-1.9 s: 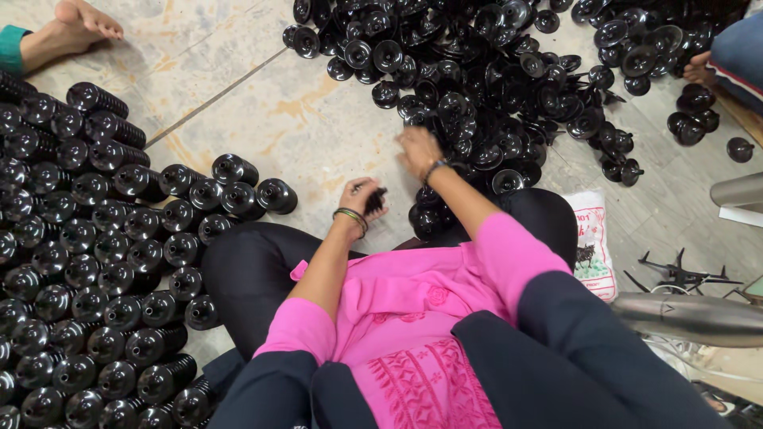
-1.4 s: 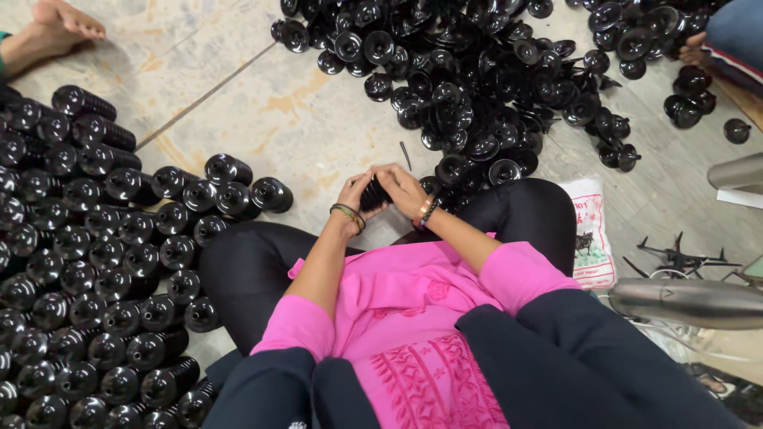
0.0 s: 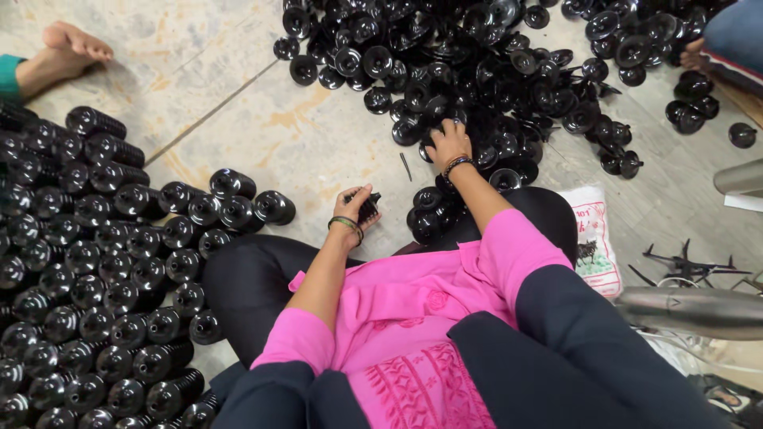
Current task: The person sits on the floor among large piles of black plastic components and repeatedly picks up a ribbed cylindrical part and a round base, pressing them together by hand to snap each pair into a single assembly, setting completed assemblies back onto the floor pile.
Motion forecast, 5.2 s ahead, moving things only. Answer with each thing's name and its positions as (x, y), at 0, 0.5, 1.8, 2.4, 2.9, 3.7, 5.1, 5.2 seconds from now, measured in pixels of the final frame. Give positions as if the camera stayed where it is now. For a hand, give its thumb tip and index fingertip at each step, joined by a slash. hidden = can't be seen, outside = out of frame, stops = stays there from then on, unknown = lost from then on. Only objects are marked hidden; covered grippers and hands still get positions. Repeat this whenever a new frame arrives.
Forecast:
ribbed stack of black discs: (365, 207) (364, 203) (370, 202) (362, 199) (371, 198) (371, 203) (268, 218) (268, 218)
ribbed stack of black discs: hidden hidden hidden hidden hidden hidden (324, 204) (339, 200)
round black plastic base: hidden hidden (431, 157) (403, 147) (394, 190) hidden hidden hidden
left hand: (369, 186)/(361, 189) (363, 182)/(359, 186) (377, 188)/(368, 184) (361, 185)/(350, 186) (376, 187)/(364, 182) (361, 187)/(349, 185) (319, 181)/(339, 190) (318, 179)/(343, 192)
right hand: (423, 146)/(426, 124) (437, 140)/(440, 128) (388, 183)/(375, 177) (400, 136)/(396, 132) (401, 183)/(397, 177) (371, 193)/(369, 188) (367, 222)/(358, 198) (395, 186)/(392, 170)

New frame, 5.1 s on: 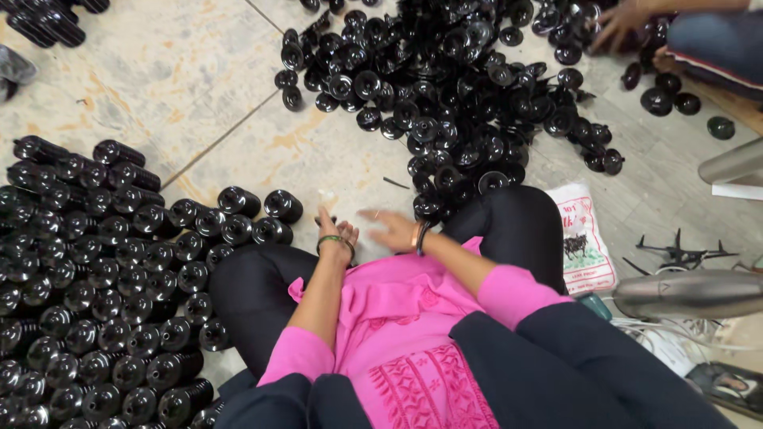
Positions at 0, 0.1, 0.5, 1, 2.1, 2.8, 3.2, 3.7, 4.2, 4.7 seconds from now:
ribbed stack of black discs: (327, 220) (341, 216) (349, 221) (360, 219) (375, 218) (363, 223) (377, 222) (376, 225) (370, 227) (383, 220)
round black plastic base: hidden hidden (416, 190) (389, 195) hidden hidden hidden hidden hidden hidden
round black plastic base: hidden hidden hidden hidden hidden hidden hidden hidden (442, 147) (392, 209)
left hand: (320, 199)/(341, 207) (320, 196)/(345, 208) (335, 200)/(350, 199) (347, 196)/(367, 197) (375, 193)/(375, 200) (370, 203)/(360, 205) (373, 198)/(377, 201) (388, 212)/(377, 206) (371, 207)/(363, 208) (378, 207)/(375, 204)
right hand: (367, 234)/(358, 212) (393, 199)/(390, 184) (416, 186)/(412, 181) (389, 192)/(391, 186) (412, 180)/(413, 177) (413, 179)/(413, 161) (379, 216)/(374, 203) (423, 155)/(430, 151) (442, 147)/(447, 133) (397, 211)/(391, 203)

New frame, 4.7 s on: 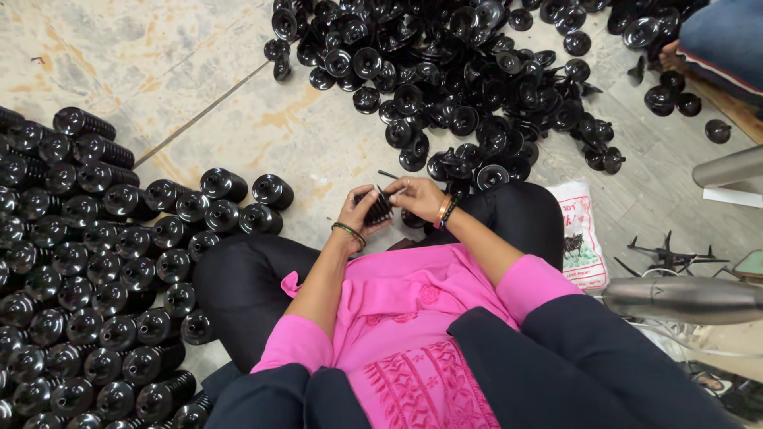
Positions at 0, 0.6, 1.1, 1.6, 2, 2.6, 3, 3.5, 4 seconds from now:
ribbed stack of black discs: (376, 207) (368, 204) (371, 205) (364, 203) (372, 203) (369, 199) (370, 197) (372, 193) (359, 199)
round black plastic base: hidden (409, 142) (387, 204) hidden hidden hidden hidden hidden hidden
round black plastic base: hidden hidden hidden hidden hidden (446, 149) (391, 180) hidden hidden
left hand: (371, 194)/(367, 189) (360, 186)/(360, 185) (380, 200)/(368, 187) (364, 188)/(355, 188) (380, 198)/(367, 188) (364, 185)/(362, 184) (366, 187)/(363, 182) (350, 175)/(354, 168) (362, 204)/(356, 174)
right hand: (391, 199)/(385, 190) (399, 159)/(407, 154) (394, 202)/(387, 196) (442, 147)/(441, 142) (393, 193)/(389, 191) (442, 157)/(448, 141) (393, 192)/(386, 174) (390, 182)/(389, 176) (362, 204)/(357, 186)

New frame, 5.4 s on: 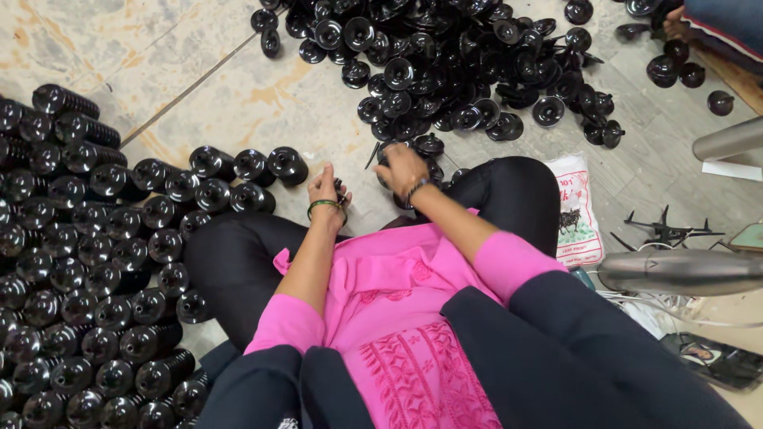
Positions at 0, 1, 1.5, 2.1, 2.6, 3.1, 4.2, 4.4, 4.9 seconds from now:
ribbed stack of black discs: (339, 191) (353, 187) (365, 188) (365, 188) (369, 185) (361, 185) (365, 180) (375, 182) (370, 171)
round black plastic base: hidden (384, 154) (376, 184) hidden hidden hidden hidden hidden hidden
round black plastic base: hidden hidden hidden hidden hidden hidden (407, 158) (391, 176) hidden
left hand: (329, 159)/(332, 172) (352, 157)/(347, 162) (373, 175)/(365, 169) (364, 165)/(360, 166) (376, 174)/(365, 169) (365, 166)/(356, 167) (366, 164)/(355, 163) (377, 169)/(367, 163) (355, 153)/(348, 151)
right hand: (370, 173)/(383, 161) (384, 146)/(383, 138) (378, 174)/(375, 173) (387, 164)/(384, 158) (386, 158)/(388, 150) (403, 140)/(401, 134) (408, 146)/(407, 145) (397, 162)/(395, 160) (373, 160)/(375, 157)

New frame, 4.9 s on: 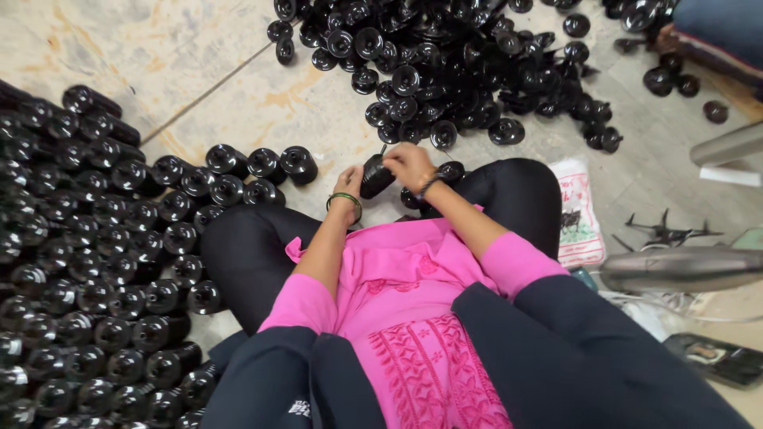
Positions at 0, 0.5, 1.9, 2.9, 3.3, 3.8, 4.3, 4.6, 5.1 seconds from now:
ribbed stack of black discs: (377, 175) (364, 184) hidden hidden hidden hidden hidden hidden hidden
round black plastic base: hidden hidden hidden hidden hidden hidden hidden (406, 168) (385, 188)
left hand: (362, 157)/(356, 156) (385, 197)/(390, 173) (345, 190)/(326, 170) (354, 165)/(376, 173) (379, 174)/(374, 175) (373, 166)/(377, 176) (360, 165)/(355, 175) (344, 159)/(360, 172) (377, 168)/(378, 176)
right hand: (380, 164)/(381, 162) (419, 174)/(423, 161) (409, 146)/(404, 134) (368, 190)/(366, 186) (413, 169)/(412, 155) (381, 185)/(377, 172) (388, 145)/(375, 133) (400, 165)/(400, 159) (388, 180)/(385, 177)

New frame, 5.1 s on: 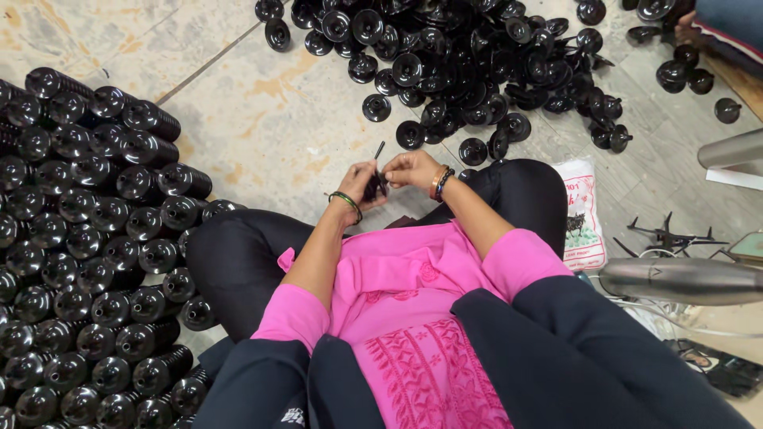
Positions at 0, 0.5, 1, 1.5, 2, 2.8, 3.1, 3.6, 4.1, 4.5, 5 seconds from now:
round black plastic base: (409, 135) (407, 132) (370, 175) hidden hidden hidden hidden hidden hidden hidden hidden
round black plastic base: (376, 107) (376, 107) (376, 107) (377, 109) (382, 174) hidden hidden hidden hidden hidden hidden
round black plastic base: hidden hidden hidden hidden hidden (425, 132) (376, 173) hidden hidden hidden hidden
round black plastic base: hidden hidden hidden hidden hidden hidden (430, 140) (422, 138) (384, 168) hidden hidden
round black plastic base: hidden hidden hidden hidden hidden hidden hidden hidden hidden (455, 143) (425, 145)
left hand: (373, 159)/(374, 168) (371, 158)/(366, 164) (359, 154)/(358, 161) (377, 166)/(361, 163) (366, 156)/(365, 162) (360, 157)/(352, 162) (365, 159)/(361, 162) (385, 170)/(371, 162) (375, 163)/(362, 161) (379, 166)/(364, 162) (374, 163)/(362, 162)
right hand: (385, 173)/(381, 169) (389, 141)/(399, 132) (374, 184)/(371, 168) (369, 125)/(363, 115) (389, 163)/(386, 158) (418, 133)/(418, 111) (379, 175)/(378, 154) (403, 139)/(405, 133) (387, 162)/(384, 159) (384, 165)/(381, 162) (415, 139)/(427, 134)

